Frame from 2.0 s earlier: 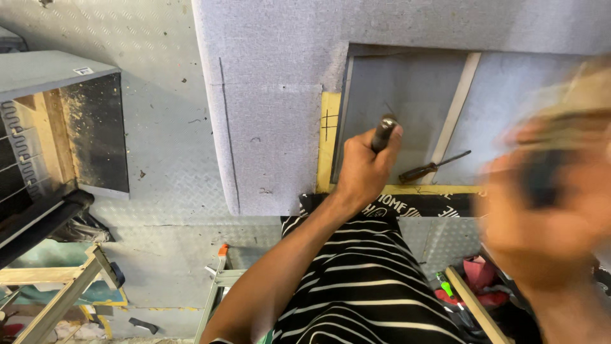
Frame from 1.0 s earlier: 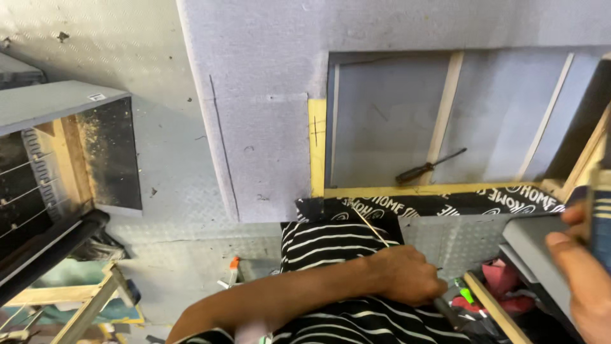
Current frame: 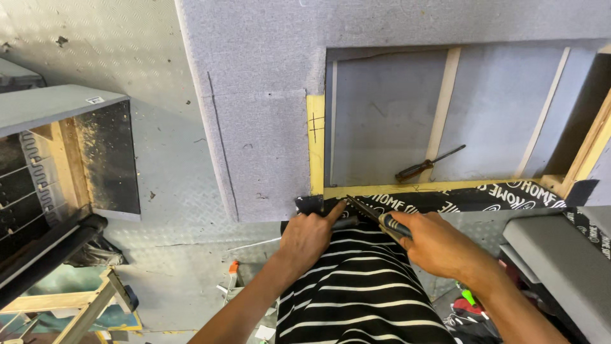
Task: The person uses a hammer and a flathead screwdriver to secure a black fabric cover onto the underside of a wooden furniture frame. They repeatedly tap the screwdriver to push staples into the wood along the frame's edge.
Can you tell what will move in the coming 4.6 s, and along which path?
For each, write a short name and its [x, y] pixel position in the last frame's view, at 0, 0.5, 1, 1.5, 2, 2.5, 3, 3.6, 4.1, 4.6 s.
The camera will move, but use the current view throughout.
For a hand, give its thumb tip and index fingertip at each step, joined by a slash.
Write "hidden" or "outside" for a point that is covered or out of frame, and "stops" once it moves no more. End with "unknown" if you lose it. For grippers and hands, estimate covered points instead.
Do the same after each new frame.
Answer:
long flathead screwdriver with metal-capped black handle: [310, 230] [310, 229] [326, 205] [323, 205] [317, 187] [362, 150] [357, 130] [348, 140] [344, 135] [362, 136]
blue-handled needle-nose pliers: [385, 221] [381, 220] [484, 244] [474, 257] [487, 258] [463, 266] [435, 209] [433, 191] stops
black fabric cover with white lettering: [444, 201] [439, 199] [432, 196] [437, 194] [430, 185] [454, 193] stops
left hand: [321, 228]/[340, 198] [325, 229]/[338, 198] [343, 204]/[334, 190] [348, 209]/[337, 205] [339, 184]/[327, 181] [392, 141]/[366, 169] [380, 107]/[364, 133] [369, 123]/[355, 148] [364, 118]/[355, 142] [383, 121]/[365, 146]
right hand: [400, 243]/[389, 214] [384, 238]/[386, 228] [476, 259]/[474, 248] [473, 268]/[465, 258] [480, 269]/[477, 257] [455, 286]/[463, 259] [426, 225]/[443, 197] [424, 203]/[440, 178] stops

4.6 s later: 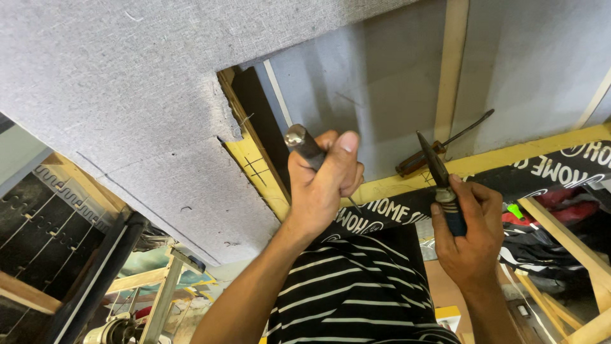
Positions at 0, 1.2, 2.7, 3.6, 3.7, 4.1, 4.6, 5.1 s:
long flathead screwdriver with metal-capped black handle: [323, 166] [322, 154] [430, 273] [327, 202] [327, 199] [323, 212] [324, 204] [319, 258]
blue-handled needle-nose pliers: [445, 193] [451, 184] outside [442, 255] [440, 248] [467, 249] [438, 252] [410, 246]
black fabric cover with white lettering: [496, 180] [496, 180] [496, 180] [457, 189] [459, 184] [453, 185] [454, 188] [453, 221]
left hand: [349, 141]/[331, 175] [343, 127]/[337, 164] [461, 319]/[485, 307] [351, 198]/[349, 194] [351, 200]/[345, 191] [341, 212]/[340, 199] [352, 201]/[343, 192] [347, 256]/[355, 246]
right hand: [435, 207]/[453, 178] [436, 202]/[459, 165] outside [441, 300]/[448, 243] [439, 295]/[447, 240] [461, 294]/[474, 238] [440, 296]/[447, 240] [434, 296]/[425, 243]

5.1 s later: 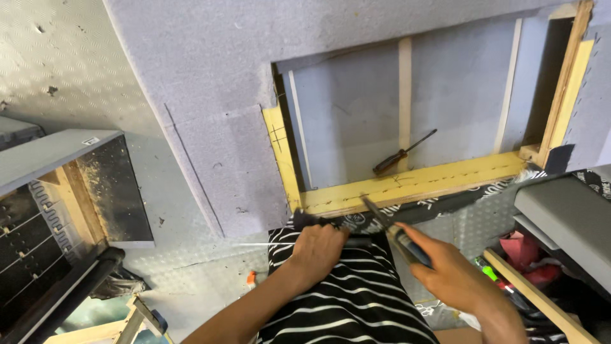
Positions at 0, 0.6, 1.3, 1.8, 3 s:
long flathead screwdriver with metal-capped black handle: [317, 243] [314, 245] [291, 226] [406, 215] [485, 173]
blue-handled needle-nose pliers: [393, 230] [380, 214] [466, 251] [469, 260] [526, 253]
black fabric cover with white lettering: [425, 208] [439, 204] [412, 191] [438, 173] [396, 192]
gray upholstered wooden furniture frame: [404, 21] [404, 21] [405, 5] outside [436, 12]
left hand: [342, 241]/[348, 233] [331, 240]/[333, 237] [310, 223]/[313, 213] [437, 214]/[443, 190] [506, 184]/[504, 171]
right hand: [415, 269]/[405, 229] [394, 239]/[383, 206] [465, 261]/[461, 250] [461, 271]/[461, 259] [517, 268]/[522, 249]

